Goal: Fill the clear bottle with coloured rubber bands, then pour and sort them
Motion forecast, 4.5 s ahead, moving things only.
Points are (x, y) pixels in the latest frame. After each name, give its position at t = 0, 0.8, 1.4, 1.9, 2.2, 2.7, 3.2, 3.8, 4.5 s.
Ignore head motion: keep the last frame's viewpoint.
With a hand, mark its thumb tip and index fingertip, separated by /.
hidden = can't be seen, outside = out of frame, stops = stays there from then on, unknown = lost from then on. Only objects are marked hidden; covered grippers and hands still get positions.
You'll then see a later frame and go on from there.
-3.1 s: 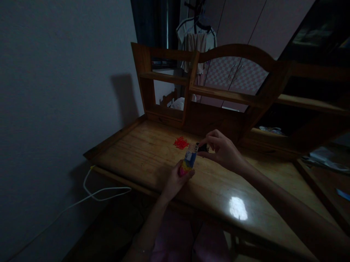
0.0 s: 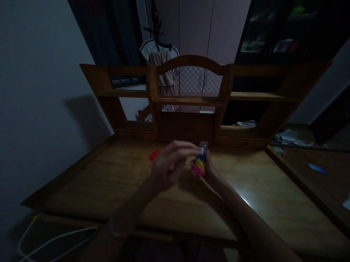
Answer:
clear plastic bottle: (201, 160) (190, 161) (172, 159) (168, 158) (167, 157) (168, 152) stops
bunch of red rubber bands: (154, 155) (159, 154) (156, 156) (157, 157) (157, 156) (157, 145) (157, 143) (160, 144) (162, 143)
left hand: (171, 149)/(176, 146) (164, 159)/(166, 151) (156, 148)/(157, 151) (159, 152)/(160, 155) (159, 153)/(159, 155) (156, 143)/(157, 142) (155, 143)/(157, 145) (159, 143)/(161, 145) (160, 142)/(163, 140)
right hand: (205, 150)/(192, 152) (190, 170)/(189, 157) (178, 164)/(174, 153) (175, 163)/(171, 155) (173, 162)/(170, 153) (171, 158)/(170, 149) (172, 160)/(169, 149) (171, 158)/(172, 148) (170, 157)/(172, 148)

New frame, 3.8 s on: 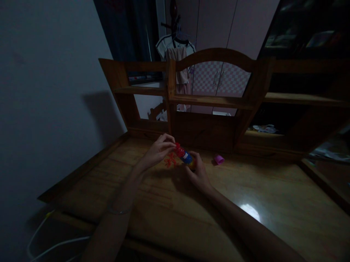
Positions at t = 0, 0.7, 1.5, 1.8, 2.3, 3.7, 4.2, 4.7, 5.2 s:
clear plastic bottle: (186, 157) (187, 157) (186, 156) (185, 157) (189, 155) hidden (189, 161) (190, 164) (195, 168)
bunch of red rubber bands: (179, 150) (181, 150) (179, 150) (179, 151) (184, 147) hidden (185, 155) (184, 162) (188, 166)
left hand: (176, 148)/(177, 150) (178, 147)/(180, 145) (172, 145)/(179, 145) (177, 145)/(176, 141) (172, 142)/(180, 141) (172, 141)/(179, 151) (172, 146)/(173, 151) (175, 156)/(178, 161) (174, 172)/(180, 168)

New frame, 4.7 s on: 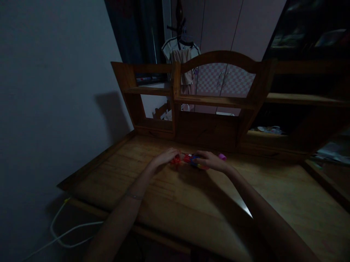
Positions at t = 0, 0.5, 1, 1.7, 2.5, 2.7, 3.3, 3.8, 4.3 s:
clear plastic bottle: (193, 160) (198, 164) (198, 165) (198, 152) stops
bunch of red rubber bands: (187, 159) (192, 163) (191, 164) (190, 149) stops
left hand: (179, 153)/(181, 158) (177, 168)/(183, 164) (178, 167)/(182, 166) (184, 146)/(184, 144) (183, 146)/(184, 144) (183, 146)/(183, 144) (183, 146)/(189, 148) (175, 139)/(186, 144) (174, 139)/(184, 139)
right hand: (194, 160)/(192, 159) (198, 162)/(196, 162) (199, 163)/(196, 163) (200, 152)/(195, 150) stops

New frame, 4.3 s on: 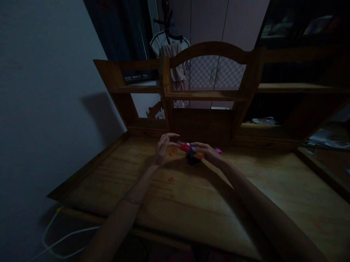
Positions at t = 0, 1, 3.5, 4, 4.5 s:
clear plastic bottle: (191, 150) (190, 151) (192, 147) (196, 140) (200, 135)
bunch of red rubber bands: (184, 147) (184, 149) (186, 143) (191, 137) (194, 131)
left hand: (167, 138)/(178, 137) (171, 139)/(184, 142) (171, 145)/(174, 142) (170, 150)/(175, 150) (176, 157)/(179, 155)
right hand: (193, 149)/(188, 146) (192, 150)/(187, 146) (195, 146)/(191, 144) (200, 139)/(195, 137) (205, 135)/(198, 131)

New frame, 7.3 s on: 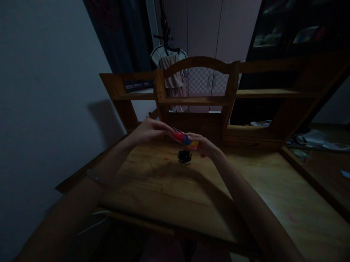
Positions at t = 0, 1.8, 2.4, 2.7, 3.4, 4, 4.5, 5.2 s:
clear plastic bottle: (185, 140) (184, 138) (183, 139) (181, 142) (181, 147) (179, 147) (180, 145) (209, 156)
bunch of red rubber bands: (178, 136) (178, 135) (178, 136) (176, 141) (174, 146) (173, 146) (175, 143) (206, 150)
left hand: (171, 134)/(173, 133) (169, 165)/(168, 165) (163, 176)/(165, 176) (159, 143)/(155, 141) (163, 142)/(165, 142) (155, 142)/(161, 143) (158, 139)/(165, 140) (184, 145)/(187, 147)
right hand: (188, 139)/(183, 136) (187, 137)/(182, 135) (187, 138)/(182, 136) (185, 142)/(180, 140) (183, 146)/(177, 144) (183, 146)/(177, 144) (183, 143)/(177, 141) (212, 156)/(206, 152)

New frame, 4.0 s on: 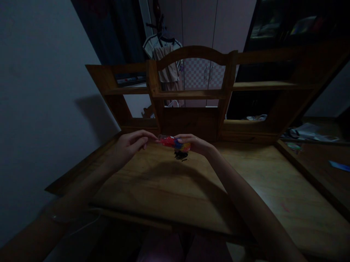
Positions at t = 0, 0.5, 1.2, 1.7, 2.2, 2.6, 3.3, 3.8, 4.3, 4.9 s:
clear plastic bottle: (175, 143) (176, 141) (206, 151) (200, 158) (199, 161) (201, 160) (193, 159) (193, 159) (193, 156) (193, 156)
bunch of red rubber bands: (169, 142) (170, 139) (202, 146) (194, 155) (194, 159) (195, 159) (188, 157) (189, 158) (189, 154) (189, 154)
bunch of black rubber bands: (181, 154) (181, 154) (181, 154) (181, 152) (183, 154) (183, 154) (180, 156) (179, 154) (179, 148) (180, 147)
left hand: (149, 138)/(156, 139) (152, 135)/(160, 136) (181, 141)/(184, 142) (187, 163)/(189, 146) (183, 158)/(190, 152) (182, 158)/(190, 152) (178, 141)/(187, 147) (176, 138)/(188, 142) (176, 138)/(190, 136) (178, 142)/(190, 137)
right hand: (179, 142)/(173, 140) (179, 139)/(173, 137) (209, 151)/(203, 147) (202, 159)/(199, 154) (200, 162)/(200, 158) (202, 163)/(200, 157) (194, 162)/(191, 156) (194, 166)/(192, 155) (193, 160)/(193, 152) (194, 161)/(192, 150)

